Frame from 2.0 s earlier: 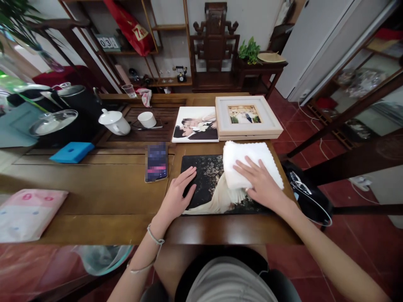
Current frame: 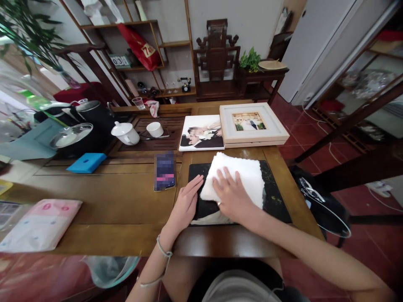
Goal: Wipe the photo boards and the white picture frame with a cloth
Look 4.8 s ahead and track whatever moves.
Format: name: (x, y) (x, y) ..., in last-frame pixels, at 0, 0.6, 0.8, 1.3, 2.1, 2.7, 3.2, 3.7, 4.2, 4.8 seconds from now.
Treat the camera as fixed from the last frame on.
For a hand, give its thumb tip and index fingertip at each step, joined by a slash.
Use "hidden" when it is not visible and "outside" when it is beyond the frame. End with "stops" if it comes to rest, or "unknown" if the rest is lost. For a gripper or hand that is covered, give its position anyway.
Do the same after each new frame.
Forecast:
white folded cloth: (234, 180) (245, 190) (231, 170) (238, 167) (228, 193) (241, 170) (258, 170) (247, 211) (239, 207) (258, 184)
right hand: (221, 199)/(213, 180) (242, 213)/(222, 190) (218, 180)/(211, 167) (232, 181)/(220, 168) (215, 218)/(204, 191) (233, 191)/(219, 170) (257, 190)/(237, 170) (264, 242)/(227, 219) (239, 237)/(214, 207) (246, 204)/(233, 179)

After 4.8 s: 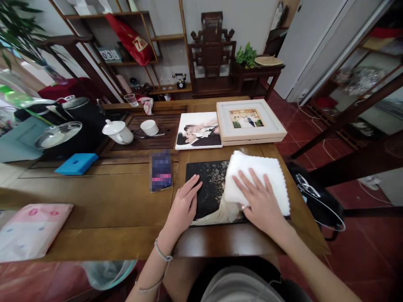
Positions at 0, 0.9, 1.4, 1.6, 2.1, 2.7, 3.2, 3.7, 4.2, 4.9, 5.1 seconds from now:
white folded cloth: (257, 182) (231, 170) (238, 173) (238, 168) (241, 169) (248, 180) (256, 217) (268, 170) (241, 183) (252, 198) (244, 167)
right hand: (245, 202)/(232, 177) (227, 191)/(211, 173) (239, 195)/(218, 176) (233, 188)/(218, 170) (240, 189)/(221, 171) (255, 205)/(228, 185) (272, 249)/(233, 225) (267, 191)/(247, 172) (249, 207)/(222, 187) (261, 223)/(230, 203) (240, 187)/(223, 168)

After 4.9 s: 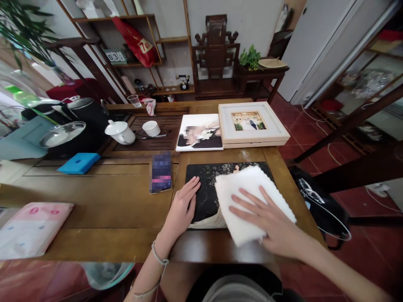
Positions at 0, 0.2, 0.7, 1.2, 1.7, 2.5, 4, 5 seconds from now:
white folded cloth: (253, 203) (245, 171) (233, 185) (226, 218) (231, 175) (228, 193) (232, 222) (257, 192)
left hand: (195, 196)/(204, 183) (195, 195)/(204, 183) (194, 195)/(203, 183) (191, 193)/(197, 179) (194, 195)/(200, 181) stops
right hand: (262, 229)/(230, 208) (241, 191)/(223, 172) (226, 209)/(212, 187) (217, 251)/(201, 224) (226, 199)/(210, 178) (229, 213)/(207, 192) (240, 261)/(206, 228) (253, 216)/(235, 190)

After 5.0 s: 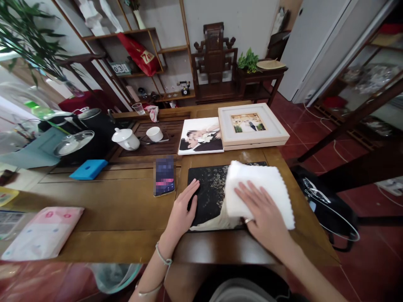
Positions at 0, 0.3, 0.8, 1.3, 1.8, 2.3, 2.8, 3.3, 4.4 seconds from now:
white folded cloth: (258, 193) (270, 189) (267, 181) (231, 199) (213, 168) (238, 164) (232, 198) (226, 170) (242, 227)
right hand: (255, 217)/(236, 191) (257, 208)/(246, 183) (264, 201)/(245, 180) (235, 224)/(209, 202) (203, 179)/(199, 174) (232, 175)/(223, 164) (226, 225)/(206, 200) (221, 190)/(205, 170) (251, 265)/(212, 228)

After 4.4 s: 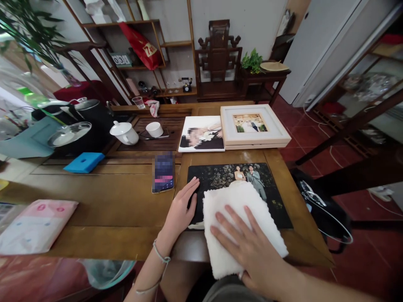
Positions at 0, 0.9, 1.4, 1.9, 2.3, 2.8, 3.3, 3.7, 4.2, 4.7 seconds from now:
white folded cloth: (241, 226) (247, 190) (250, 223) (266, 191) (252, 198) (273, 200) (256, 171) (278, 216) (247, 171) (244, 192)
right hand: (249, 265)/(210, 227) (250, 214)/(222, 189) (263, 260)/(222, 225) (262, 207)/(241, 183) (256, 226)/(226, 198) (275, 228)/(246, 199) (253, 189)/(235, 169) (286, 245)/(248, 214) (243, 190)/(224, 170) (255, 217)/(222, 196)

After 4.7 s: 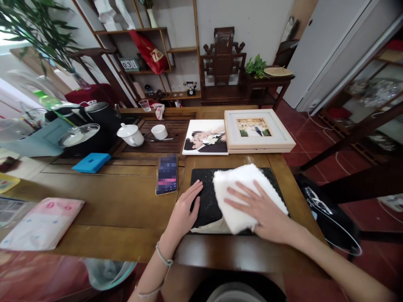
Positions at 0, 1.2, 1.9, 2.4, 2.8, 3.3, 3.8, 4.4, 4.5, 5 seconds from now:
white folded cloth: (247, 197) (227, 214) (226, 189) (254, 176) (235, 222) (246, 197) (254, 178) (241, 186) (250, 174) (258, 223)
left hand: (199, 198)/(205, 186) (191, 194)/(197, 181) (190, 193)/(194, 180) (200, 196)/(200, 184) (198, 197)/(201, 185) (200, 196)/(202, 186) (201, 197)/(203, 185) (204, 201)/(206, 184) stops
right hand: (258, 222)/(225, 200) (213, 249)/(197, 216) (217, 215)/(199, 192) (251, 195)/(232, 173) (235, 257)/(207, 227) (245, 226)/(220, 198) (250, 198)/(231, 176) (242, 210)/(219, 186) (247, 193)/(229, 172) (270, 255)/(231, 225)

